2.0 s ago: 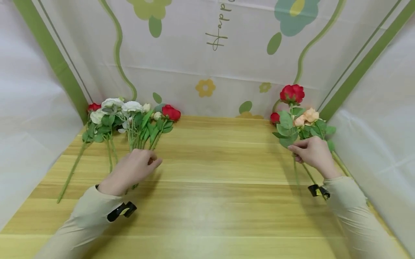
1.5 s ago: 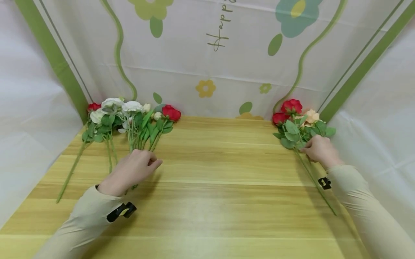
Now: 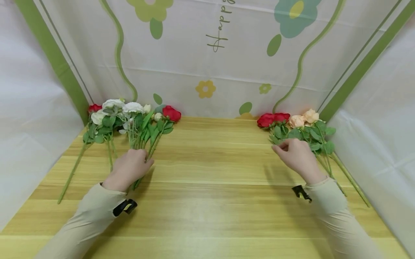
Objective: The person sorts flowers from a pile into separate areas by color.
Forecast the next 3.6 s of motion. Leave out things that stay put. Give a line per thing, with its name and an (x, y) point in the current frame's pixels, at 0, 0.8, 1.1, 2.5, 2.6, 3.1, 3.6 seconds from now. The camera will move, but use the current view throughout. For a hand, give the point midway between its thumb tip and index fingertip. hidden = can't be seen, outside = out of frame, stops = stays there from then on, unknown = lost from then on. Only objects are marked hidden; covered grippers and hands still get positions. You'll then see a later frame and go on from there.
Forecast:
red rose: (160, 137) (158, 140) (158, 140) (223, 154) (223, 155) (234, 148) (286, 125)
left hand: (146, 165) (143, 172) (144, 172) (203, 196) (204, 197) (198, 189) (178, 173)
right hand: (276, 149) (239, 165) (238, 167) (211, 176) (211, 176) (226, 168) (289, 151)

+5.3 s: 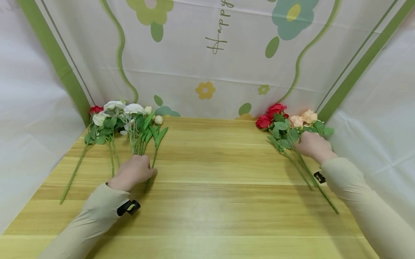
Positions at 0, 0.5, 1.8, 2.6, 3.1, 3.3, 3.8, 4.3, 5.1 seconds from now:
white tulip: (157, 148) (157, 148) (162, 149) (198, 150) (207, 153) (206, 152) (208, 155) (242, 147) (256, 142)
left hand: (149, 174) (149, 173) (153, 168) (196, 178) (203, 191) (204, 193) (207, 195) (199, 186) (196, 188)
right hand: (300, 148) (255, 153) (221, 167) (206, 164) (203, 171) (203, 173) (206, 173) (244, 160) (263, 152)

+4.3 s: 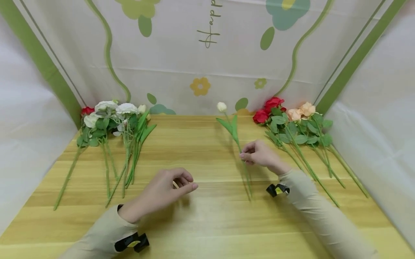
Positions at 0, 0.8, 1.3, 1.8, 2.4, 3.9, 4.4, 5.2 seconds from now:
white tulip: (239, 145) (253, 139) (252, 144) stops
white peony sprig: (109, 132) (109, 132) (109, 132) (109, 132) (109, 132) (131, 114) (161, 120) (188, 142)
left hand: (195, 187) (192, 189) (188, 188) (167, 168) (127, 165) (148, 144) (175, 164) (193, 188)
right hand: (242, 158) (261, 148) (261, 148) (252, 142) (244, 153) (230, 157) (216, 161) (187, 173)

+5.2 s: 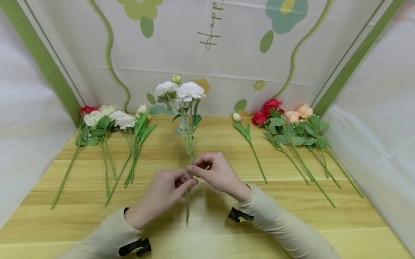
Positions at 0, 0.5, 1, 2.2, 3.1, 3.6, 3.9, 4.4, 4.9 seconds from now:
white peony sprig: (189, 140) (204, 137) (203, 141) (206, 145) stops
white tulip: (136, 141) (136, 141) (136, 141) (136, 141) (136, 141) (139, 137) (142, 135) (153, 122) (177, 127)
left hand: (193, 186) (181, 183) (170, 185) (130, 161) (131, 159) (130, 156) (133, 152) (154, 145) (178, 156)
right hand: (188, 171) (203, 158) (207, 156) (232, 157) (235, 161) (233, 162) (232, 162) (228, 162) (214, 169)

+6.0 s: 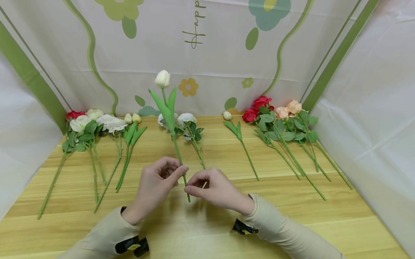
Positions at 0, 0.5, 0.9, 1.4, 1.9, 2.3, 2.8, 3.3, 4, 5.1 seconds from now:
white tulip: (174, 135) (178, 137) (217, 123) (246, 133) (242, 138) stops
white peony sprig: (119, 150) (119, 150) (119, 150) (119, 150) (119, 150) (119, 150) (114, 152) (114, 150) (123, 142) (170, 127)
left hand: (184, 171) (184, 169) (177, 161) (176, 161) (171, 166) (112, 166) (107, 173) (110, 169) (125, 154) (188, 155)
right hand: (185, 192) (193, 185) (227, 160) (260, 160) (257, 164) (254, 161) (233, 162) (230, 164) (228, 164) (190, 184)

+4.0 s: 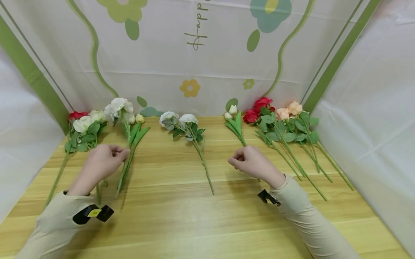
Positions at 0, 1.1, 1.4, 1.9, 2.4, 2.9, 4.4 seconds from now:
white peony sprig: (128, 140) (175, 126) (181, 126) (195, 129) (206, 135) (208, 141) (209, 142)
left hand: (128, 154) (190, 155) (198, 154) (192, 161) (184, 160) (184, 160) (91, 172)
right hand: (230, 164) (192, 184) (197, 180) (214, 162) (218, 171) (218, 176) (236, 161)

